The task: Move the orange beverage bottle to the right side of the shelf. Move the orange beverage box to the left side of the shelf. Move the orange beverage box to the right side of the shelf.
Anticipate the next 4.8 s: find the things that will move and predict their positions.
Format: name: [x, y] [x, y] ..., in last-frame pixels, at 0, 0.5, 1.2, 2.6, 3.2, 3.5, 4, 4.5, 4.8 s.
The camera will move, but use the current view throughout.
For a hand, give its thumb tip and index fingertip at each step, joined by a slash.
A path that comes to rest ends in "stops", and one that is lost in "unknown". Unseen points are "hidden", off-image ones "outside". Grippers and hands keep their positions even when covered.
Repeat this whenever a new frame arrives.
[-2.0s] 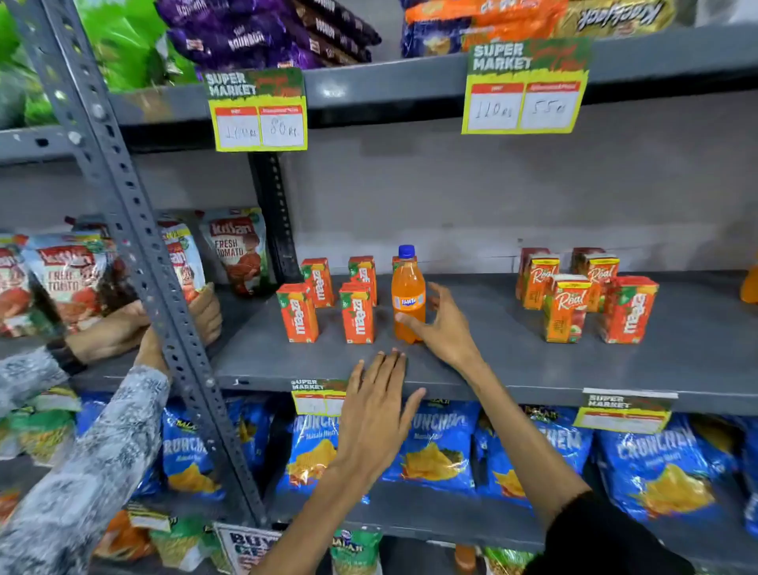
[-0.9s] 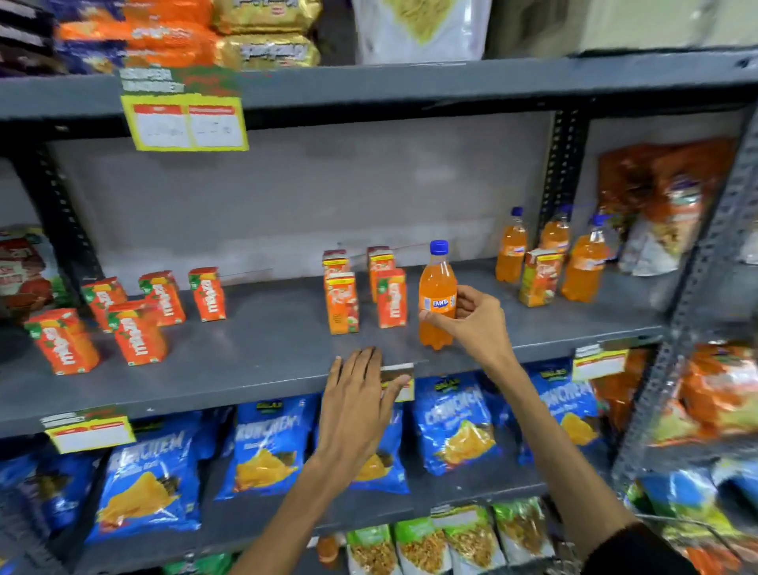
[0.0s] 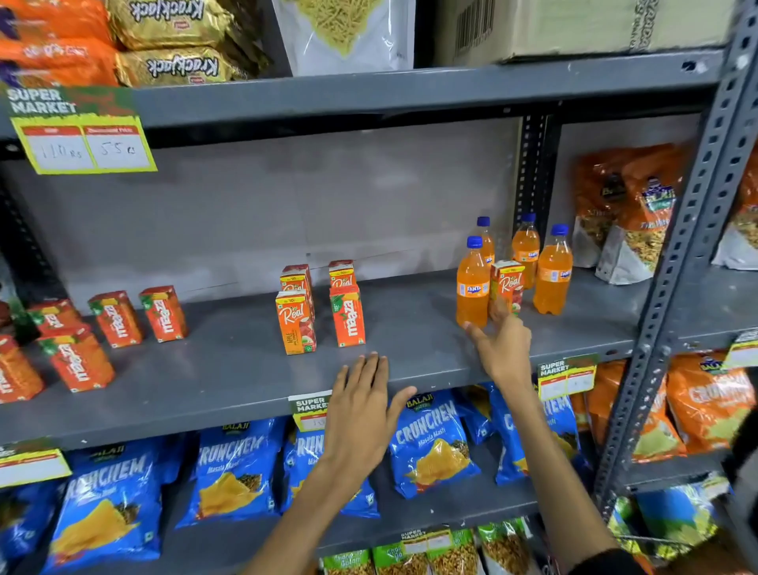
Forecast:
orange Maaza juice box: [347, 315] [347, 315] [339, 329] [145, 348] stops
orange Real juice box: [507, 289] [507, 289] [507, 289] [507, 289] [507, 289] [508, 285] [508, 305] [371, 317] [351, 312]
left hand: [411, 387]/[380, 358] [347, 392]/[318, 365] [300, 406]/[277, 380] [154, 430]/[149, 411] [357, 398]/[345, 383] [388, 385]/[372, 364] [380, 391]/[362, 366] [338, 400]/[321, 374] [339, 398]/[322, 372]
right hand: [466, 322]/[484, 299] [355, 333]/[383, 311] [315, 347]/[335, 338] [211, 363]/[218, 359] [504, 312]/[518, 303] [491, 309]/[516, 292] [484, 325]/[521, 310] [345, 341]/[380, 322] [333, 336]/[364, 314]

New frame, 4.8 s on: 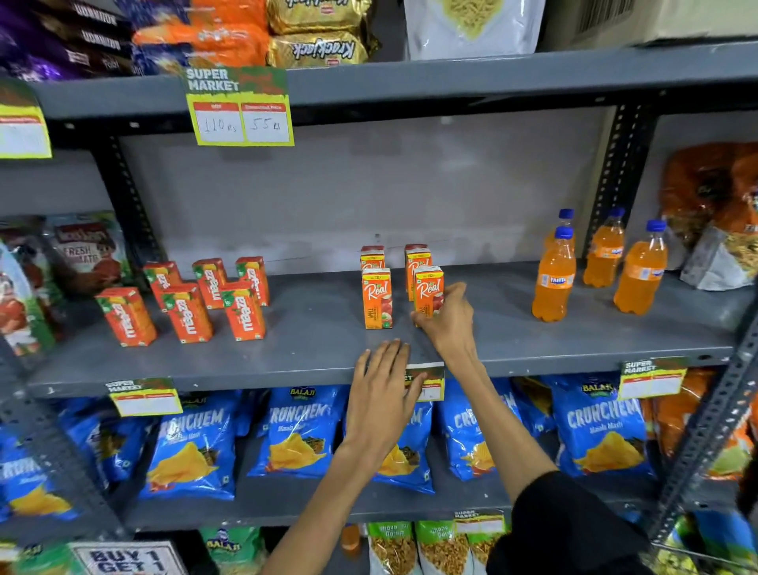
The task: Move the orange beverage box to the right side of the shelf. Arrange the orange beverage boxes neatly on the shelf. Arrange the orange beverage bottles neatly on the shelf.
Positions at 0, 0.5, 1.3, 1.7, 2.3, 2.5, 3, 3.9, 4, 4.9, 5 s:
orange Real juice box: [429, 294] [427, 295] [411, 297] [411, 297] [411, 297] [411, 297] [411, 297] [424, 294] stops
left hand: [421, 372]/[403, 347] [383, 374]/[375, 354] [204, 328]/[167, 318] [200, 329]/[172, 318] [201, 328]/[176, 322] [202, 331]/[159, 315] [331, 334]/[311, 320] [391, 315]/[365, 318] [392, 315]/[365, 318] [534, 313]/[522, 301] [558, 313]/[533, 291]
right hand: [413, 315]/[443, 296] [403, 316]/[427, 304] [227, 336]/[266, 316] [220, 332]/[260, 310] [219, 332]/[261, 309] [218, 332]/[264, 307] [386, 315]/[403, 303] [410, 323]/[435, 307] [409, 323]/[435, 306] [607, 308]/[632, 296] [624, 308]/[668, 297]

